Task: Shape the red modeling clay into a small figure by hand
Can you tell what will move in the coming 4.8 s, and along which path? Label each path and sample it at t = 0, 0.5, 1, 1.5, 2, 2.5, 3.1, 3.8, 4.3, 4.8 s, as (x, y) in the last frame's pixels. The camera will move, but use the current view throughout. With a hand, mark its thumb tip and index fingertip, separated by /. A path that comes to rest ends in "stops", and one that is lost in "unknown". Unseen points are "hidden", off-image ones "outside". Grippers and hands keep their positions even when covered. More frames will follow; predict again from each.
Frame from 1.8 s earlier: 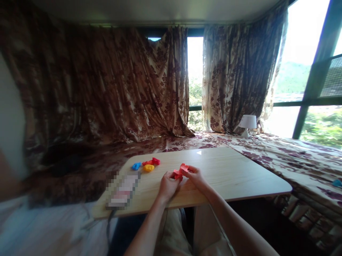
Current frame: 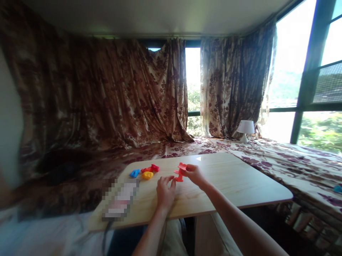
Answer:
coral-red modeling clay figure: (180, 172) (174, 174) (179, 177) (178, 178) (183, 171) (179, 173) (172, 172) (176, 177) (178, 179) (173, 180)
left hand: (174, 178)/(175, 177) (177, 179)/(176, 180) (173, 183)/(172, 179) (114, 197)/(126, 183) (159, 185)/(163, 182) (180, 179)/(180, 178) (174, 176)/(176, 176) (176, 179)/(179, 186) (178, 180)/(181, 186) (173, 179)/(175, 183)
right hand: (180, 169)/(184, 174) (175, 172)/(180, 177) (177, 174)/(181, 179) (178, 176)/(182, 181) (184, 169)/(186, 174) (180, 171)/(182, 175) (181, 178)/(179, 169) (181, 179)/(180, 175) (182, 178)/(179, 177) (182, 183)/(178, 178)

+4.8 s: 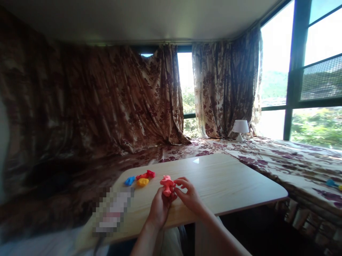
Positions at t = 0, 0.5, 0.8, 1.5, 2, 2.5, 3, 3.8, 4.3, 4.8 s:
coral-red modeling clay figure: (168, 186) (170, 186) (171, 186) (175, 187) (173, 188) (171, 188) (173, 192) (176, 191) (169, 180) (167, 183)
left hand: (167, 186)/(169, 189) (169, 186)/(171, 188) (170, 186)/(173, 190) (174, 192)/(175, 191) (171, 195)/(168, 191) (172, 195)/(169, 190) (166, 199)/(165, 193) (170, 192)/(171, 194) (171, 187)/(172, 186) (170, 186)/(172, 183)
right hand: (177, 189)/(172, 184) (175, 186)/(173, 185) (177, 185)/(174, 187) (176, 184)/(174, 184) (173, 186)/(173, 189) (173, 188)/(170, 187) (174, 189)/(170, 189) (180, 190)/(175, 190) (171, 178)/(170, 180) (175, 181)/(175, 193)

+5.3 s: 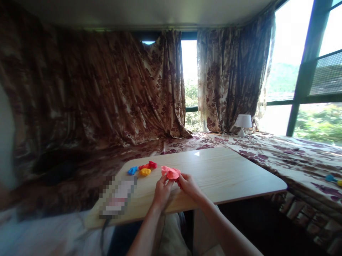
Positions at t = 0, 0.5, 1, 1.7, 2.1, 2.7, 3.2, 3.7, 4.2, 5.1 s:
coral-red modeling clay figure: (171, 174) (168, 174) (172, 174) (167, 173) (167, 173) (164, 173) (168, 173) (172, 171) (172, 173) (172, 174)
left hand: (175, 177)/(175, 174) (172, 176)/(173, 173) (176, 178)/(176, 172) (169, 174)/(172, 172) (169, 174)/(170, 173) (165, 173)/(168, 172) (169, 175)/(173, 173) (173, 178)/(172, 172) (174, 178)/(173, 173) (169, 175)/(171, 174)
right hand: (177, 174)/(176, 183) (178, 172)/(175, 184) (178, 175)/(178, 184) (174, 179)/(172, 176) (174, 181)/(171, 177) (177, 176)/(173, 173) (173, 180)/(172, 177) (177, 177)/(176, 177) (176, 178)/(175, 178) (175, 178)/(170, 174)

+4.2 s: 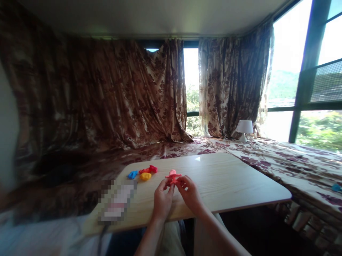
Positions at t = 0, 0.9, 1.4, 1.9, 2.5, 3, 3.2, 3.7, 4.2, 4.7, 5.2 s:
left hand: (175, 184)/(174, 178) (170, 180)/(172, 180) (170, 180)/(174, 179) (172, 181)/(174, 181) (170, 181)/(172, 181) (168, 181)/(170, 180) (168, 181)/(169, 181) (169, 181)/(170, 180) (170, 181)/(173, 180) (171, 181)/(172, 178) (176, 184)/(176, 183)
right hand: (177, 183)/(176, 183) (176, 184)/(171, 179) (174, 187)/(169, 182) (176, 186)/(171, 187) (175, 186)/(171, 182) (175, 186)/(172, 181) (176, 185)/(174, 185) (176, 186)/(172, 182) (177, 184)/(173, 184) (178, 186)/(173, 183) (180, 184)/(176, 179)

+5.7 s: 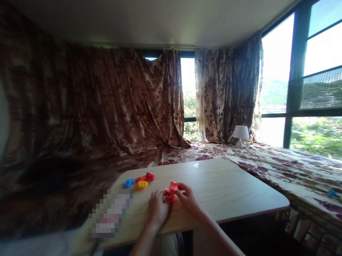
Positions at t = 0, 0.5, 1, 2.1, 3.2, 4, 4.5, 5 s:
left hand: (170, 198)/(171, 193) (168, 205)/(172, 202) (169, 206)/(173, 204) (176, 208)/(178, 202) (172, 187)/(175, 185) (171, 189)/(170, 192) (171, 185)/(171, 185) unknown
right hand: (174, 189)/(171, 187) (172, 190)/(170, 189) (171, 190)/(170, 191) (173, 190)/(169, 189) (171, 192)/(170, 193) (174, 189)/(172, 192) (182, 182)/(179, 180) (172, 188)/(172, 187)

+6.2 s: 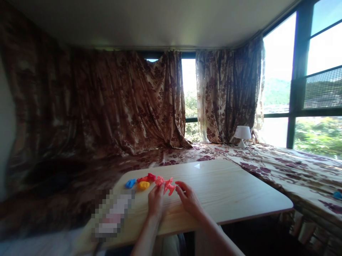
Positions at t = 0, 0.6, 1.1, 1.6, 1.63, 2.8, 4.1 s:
coral-red modeling clay figure: (166, 184) (166, 186) (174, 194) (173, 192) (173, 192) (174, 192) (177, 187)
left hand: (164, 183)/(167, 182) (164, 183)/(166, 184) (173, 191)/(173, 192) (172, 190)/(173, 191) (173, 190)/(174, 191) (172, 193)/(173, 194) (176, 194)/(174, 187)
right hand: (176, 189)/(174, 184) (177, 191)/(174, 187) (183, 188)/(178, 186) (178, 194)/(176, 193) (178, 195)/(176, 194) (181, 192)/(176, 192) (179, 185)/(179, 191)

